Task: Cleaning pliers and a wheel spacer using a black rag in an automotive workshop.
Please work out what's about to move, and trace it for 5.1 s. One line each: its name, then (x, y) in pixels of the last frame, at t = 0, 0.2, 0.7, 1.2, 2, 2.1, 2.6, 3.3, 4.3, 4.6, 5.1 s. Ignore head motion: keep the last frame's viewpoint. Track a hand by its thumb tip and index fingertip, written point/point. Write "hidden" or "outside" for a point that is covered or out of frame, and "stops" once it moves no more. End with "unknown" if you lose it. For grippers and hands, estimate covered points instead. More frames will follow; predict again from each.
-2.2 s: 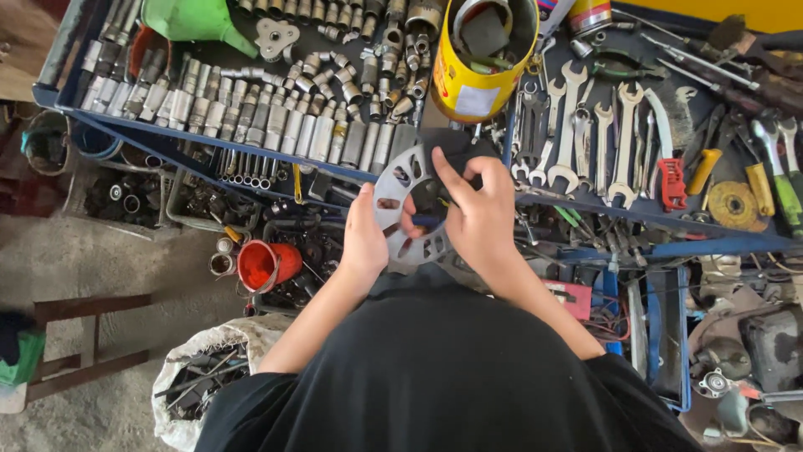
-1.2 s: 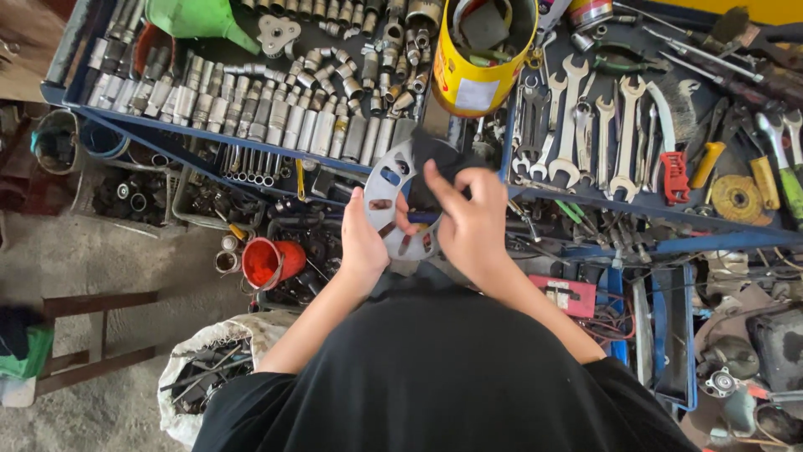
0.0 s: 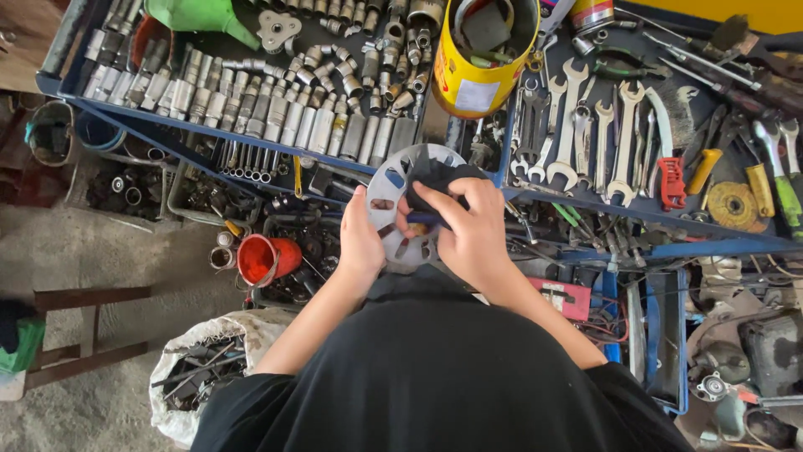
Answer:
silver slotted wheel spacer: (419, 206) (411, 192) (420, 179) (418, 174) (400, 159) (390, 150) (386, 152) (369, 167) (346, 174) (338, 165) (355, 159)
black rag: (442, 180) (467, 197) (401, 201) (391, 196) (407, 195) (409, 200) (402, 199) (482, 191) (368, 215) (369, 226) (462, 203)
left hand: (357, 189)/(401, 204) (344, 179)/(390, 196) (355, 175)/(398, 177) (343, 175)/(407, 181) (328, 165)/(381, 170) (314, 161)/(370, 166) (311, 169)/(362, 168) (284, 177)/(341, 177) (268, 185)/(320, 192) (260, 183)/(312, 188) (274, 173)/(328, 182)
right hand: (450, 223)/(421, 187) (477, 198)/(476, 173) (429, 217)/(423, 192) (407, 240)/(374, 201) (418, 244)/(383, 215) (420, 245)/(384, 223) (415, 236)/(381, 214) (496, 185)/(494, 175) (397, 253)/(368, 218) (399, 258)/(365, 230) (482, 198)/(482, 186)

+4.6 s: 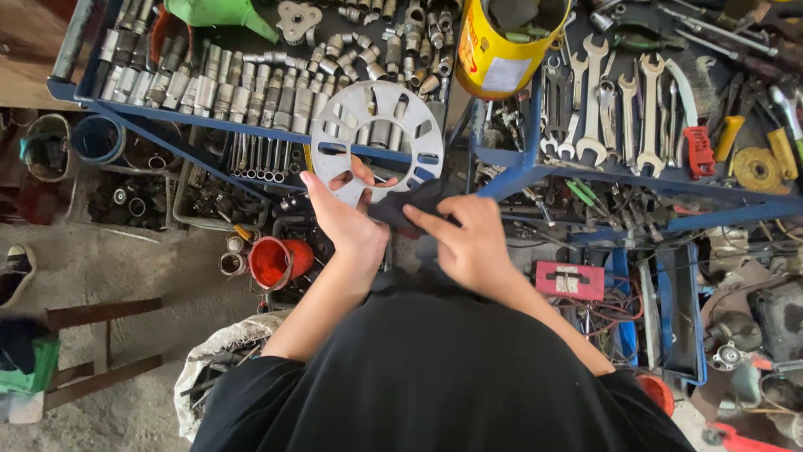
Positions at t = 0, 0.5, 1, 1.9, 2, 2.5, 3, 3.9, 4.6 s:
silver slotted wheel spacer: (378, 148) (394, 141) (428, 110) (463, 71) (462, 69) (454, 66) (498, 87) (512, 126) (503, 95)
black rag: (412, 207) (497, 179) (479, 118) (511, 66) (509, 69) (509, 76) (555, 48) (536, 86) (520, 84)
left hand: (301, 171)/(353, 174) (314, 160)/(368, 165) (353, 119)/(402, 126) (391, 70)/(436, 75) (388, 68)/(435, 72) (376, 64)/(428, 72) (484, 100)/(474, 114) (503, 163)/(498, 130) (487, 124)/(485, 63)
right hand: (442, 238)/(410, 211) (518, 173)/(516, 161) (495, 144)/(477, 113) (530, 89)/(508, 59) (534, 88)/(510, 60) (537, 95)/(516, 68) (574, 56)/(572, 35) (593, 64)/(548, 74) (536, 108)/(530, 76)

